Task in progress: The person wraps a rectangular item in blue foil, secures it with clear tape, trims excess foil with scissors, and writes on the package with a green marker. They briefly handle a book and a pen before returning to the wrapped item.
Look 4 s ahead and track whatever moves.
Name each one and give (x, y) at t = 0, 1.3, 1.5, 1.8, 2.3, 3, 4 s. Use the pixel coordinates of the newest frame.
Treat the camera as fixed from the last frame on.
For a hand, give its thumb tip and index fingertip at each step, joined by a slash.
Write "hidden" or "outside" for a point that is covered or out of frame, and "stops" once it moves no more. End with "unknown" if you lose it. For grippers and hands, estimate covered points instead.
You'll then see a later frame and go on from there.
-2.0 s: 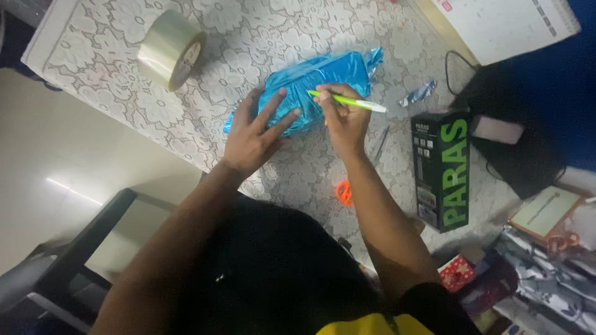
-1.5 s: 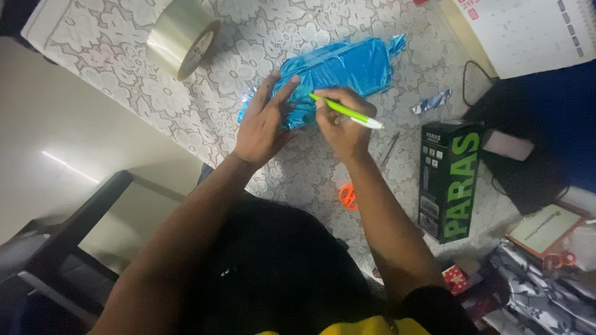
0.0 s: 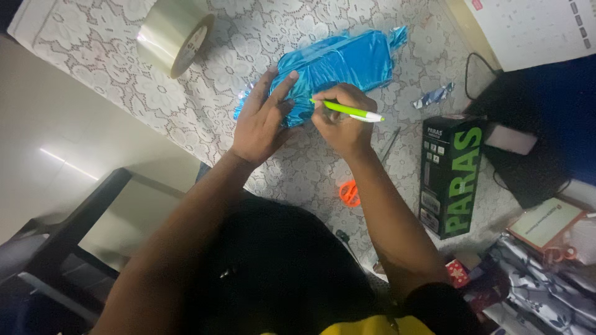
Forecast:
blue foil-wrapped package: (323, 74) (329, 85) (327, 85) (365, 75) (365, 75) (369, 80) (367, 80)
green and white pen: (347, 110) (350, 91) (350, 95) (351, 114) (385, 130) (392, 193) (392, 198)
left hand: (294, 125)/(289, 103) (288, 124)/(292, 97) (293, 121)/(302, 100) (346, 156)/(353, 132) (379, 181)/(387, 154) (321, 114)/(358, 42) (309, 84)/(371, 40)
right hand: (317, 101)/(318, 97) (334, 109)/(350, 49) (348, 91)/(374, 63) (368, 100)/(384, 95) (418, 121)/(423, 113) (388, 204)/(392, 217) (438, 90)/(447, 77)

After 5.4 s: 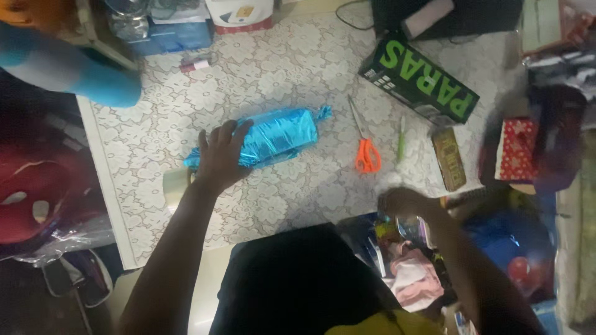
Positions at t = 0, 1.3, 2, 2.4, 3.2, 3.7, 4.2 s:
roll of clear tape: (177, 187) (190, 190) (167, 106) (162, 115) stops
orange-handled scissors: (364, 143) (364, 143) (364, 143) (352, 146) (409, 185) stops
left hand: (250, 172)/(248, 123) (177, 204)/(169, 189) (168, 121)/(164, 122) (202, 178)/(175, 160) (259, 255)/(255, 224) (260, 224)/(249, 198) (262, 227)/(253, 200)
right hand: (381, 206)/(383, 203) (229, 204)/(222, 172) (301, 218)/(305, 202) (341, 164)/(354, 145) (321, 199)/(328, 176) (281, 220)/(274, 199) (325, 139)/(327, 116)

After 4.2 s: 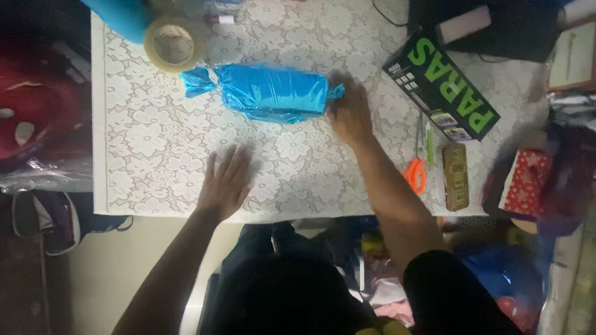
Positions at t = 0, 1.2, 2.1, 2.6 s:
left hand: (251, 184)/(248, 153) (255, 174)/(247, 142) (234, 141)/(208, 101) (165, 158)/(123, 126)
right hand: (336, 106)/(343, 81) (296, 169)/(303, 146) (270, 126)/(283, 86) (322, 136)/(336, 112)

